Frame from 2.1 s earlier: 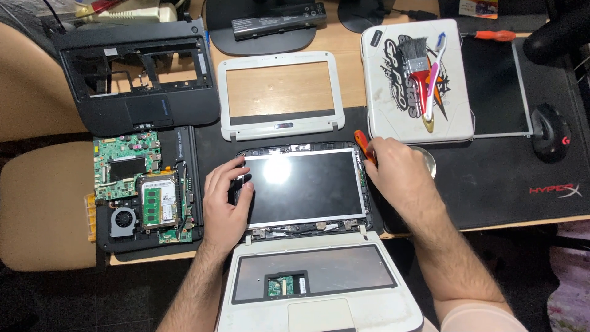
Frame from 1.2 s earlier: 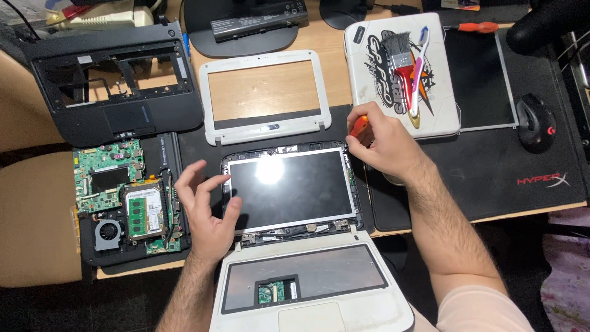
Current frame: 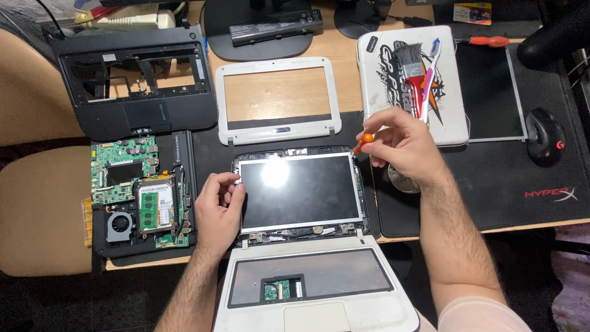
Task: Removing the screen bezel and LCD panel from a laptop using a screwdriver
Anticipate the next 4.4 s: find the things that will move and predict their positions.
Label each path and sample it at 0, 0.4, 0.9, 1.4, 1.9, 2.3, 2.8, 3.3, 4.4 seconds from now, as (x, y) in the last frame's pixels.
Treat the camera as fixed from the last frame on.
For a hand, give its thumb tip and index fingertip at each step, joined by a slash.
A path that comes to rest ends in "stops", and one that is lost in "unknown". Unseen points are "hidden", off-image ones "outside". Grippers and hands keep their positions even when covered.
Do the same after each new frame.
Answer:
red and orange screwdriver: (362, 144) (369, 144) (368, 147) (369, 145) (366, 142) (366, 140) (366, 137) (366, 139) (428, 136)
right hand: (363, 148)/(364, 124) (371, 138)/(376, 131) (374, 143)/(365, 140) (368, 140)/(373, 136) (371, 133)/(367, 133) (372, 130)/(365, 132) (375, 124)/(360, 129) (374, 128)/(360, 122) (420, 134)/(425, 124)

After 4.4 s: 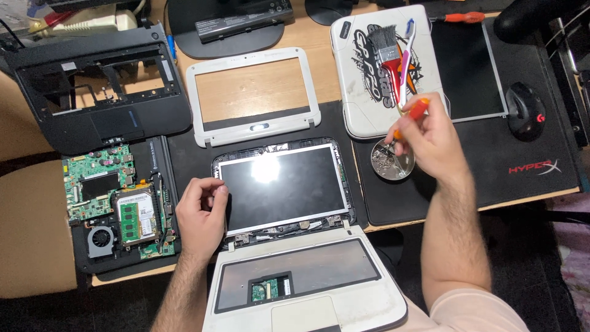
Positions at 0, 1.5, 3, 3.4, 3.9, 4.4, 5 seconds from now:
red and orange screwdriver: (407, 121) (206, 150) (197, 158) (200, 154) (201, 155) (197, 152) (196, 153)
left hand: (221, 186)/(221, 184) (223, 190)/(214, 175) stops
right hand: (398, 119)/(403, 108) (208, 157)/(193, 129) (192, 160)/(173, 141) (196, 140)/(178, 141) (188, 151)/(187, 146) (194, 137)/(181, 148) (188, 144)/(183, 144)

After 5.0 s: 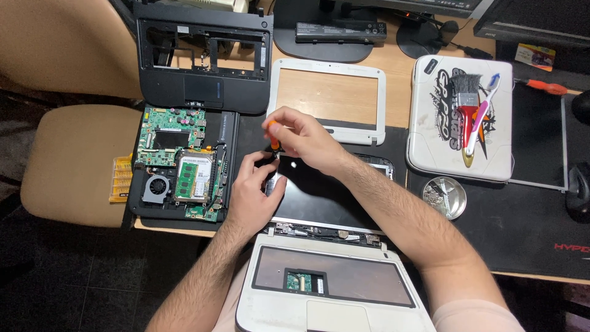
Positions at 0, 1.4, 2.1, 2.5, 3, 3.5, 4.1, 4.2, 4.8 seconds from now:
red and orange screwdriver: (274, 137) (425, 156) (507, 181) (399, 174) (358, 168) (359, 167) (275, 190) (270, 193) (268, 203)
left hand: (284, 178)/(279, 162) (283, 178)/(278, 163) (281, 178)/(278, 161) (270, 185)/(278, 165) (269, 209)/(263, 179) (266, 213)/(264, 177) (263, 226)/(264, 179) (263, 226)/(266, 181) (261, 221)/(265, 177)
right hand: (271, 127)/(265, 127) (412, 164)/(417, 148) (490, 173)/(494, 177) (382, 184)/(403, 147) (349, 181)/(361, 137) (349, 180)/(360, 140) (275, 196)/(265, 175) (269, 200)/(260, 182) (269, 207)/(260, 194)

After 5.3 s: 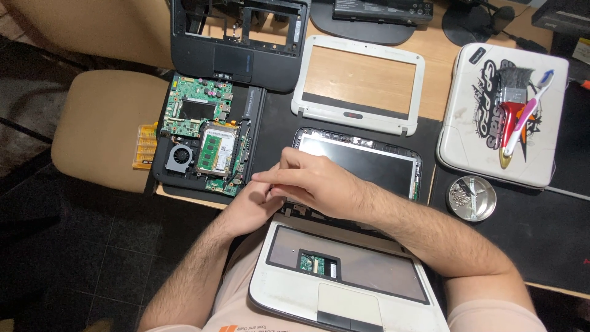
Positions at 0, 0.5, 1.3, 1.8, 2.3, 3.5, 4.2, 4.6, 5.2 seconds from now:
red and orange screwdriver: (287, 182) (283, 183) (285, 182) (284, 180) (285, 180) (288, 168) (284, 191) (284, 186) (279, 176)
left hand: (288, 192)/(298, 157) (284, 194)/(293, 173) (283, 196)/(292, 178) (283, 194)/(291, 184) (283, 195)/(287, 182) (279, 200)/(291, 162) (285, 200)/(293, 179) stops
right hand: (274, 186)/(257, 177) (278, 185)/(274, 182) (280, 180)/(274, 180) (286, 166)/(268, 177) (281, 183)/(269, 171) (282, 171)/(277, 162) (273, 205)/(268, 181) (274, 203)/(271, 178) (279, 174)/(266, 165)

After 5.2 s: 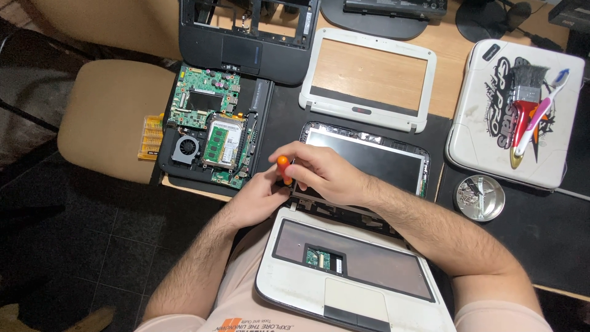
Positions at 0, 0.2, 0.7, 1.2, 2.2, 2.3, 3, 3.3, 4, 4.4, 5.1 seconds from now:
red and orange screwdriver: (285, 170) (290, 164) (287, 170) (287, 171) (291, 174) (297, 171) (291, 175) (294, 164) (292, 168) (292, 170) (302, 172)
left hand: (288, 189)/(300, 171) (288, 191)/(298, 178) (286, 189)/(298, 170) (290, 188)/(298, 177) (287, 191)/(298, 164) (286, 192)/(298, 155) (286, 191)/(298, 170) (284, 192)/(297, 159) (287, 195)/(299, 172) (285, 192)/(296, 170) (286, 194)/(296, 152)
right hand: (285, 168)/(272, 159) (296, 157)/(280, 150) (293, 165)/(278, 156) (293, 167)/(278, 159) (291, 172)/(276, 168) (287, 182)/(282, 165) (282, 188)/(274, 166) (292, 161)/(281, 151) (288, 169)/(282, 158) (287, 175)/(281, 164) (301, 185)/(293, 169)

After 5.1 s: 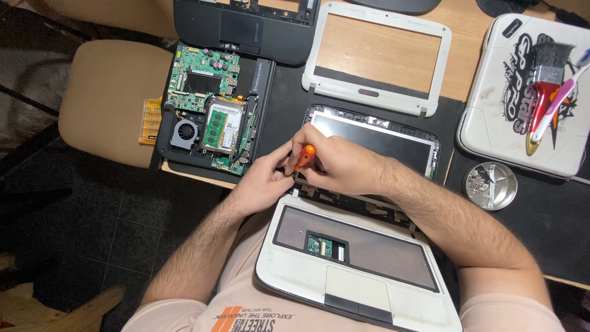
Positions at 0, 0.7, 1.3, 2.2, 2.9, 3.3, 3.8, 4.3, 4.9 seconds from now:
red and orange screwdriver: (304, 159) (292, 161) (294, 159) (317, 145) (569, 193) (571, 200) (473, 205) (467, 208) (460, 219)
left hand: (288, 181)/(299, 137) (292, 178)/(305, 157) (291, 177)/(303, 160) (287, 179)/(297, 139) (289, 173)/(299, 137) (316, 155)/(324, 161) (334, 159)/(341, 144) (333, 156)/(339, 144) (325, 156)/(333, 154)
right hand: (303, 172)/(295, 156) (294, 167)/(283, 158) (297, 148)/(277, 157) (326, 128)/(307, 127) (545, 181)/(551, 188) (552, 188)/(550, 196) (451, 207)/(503, 188) (447, 209)/(496, 192) (471, 223)/(458, 214)

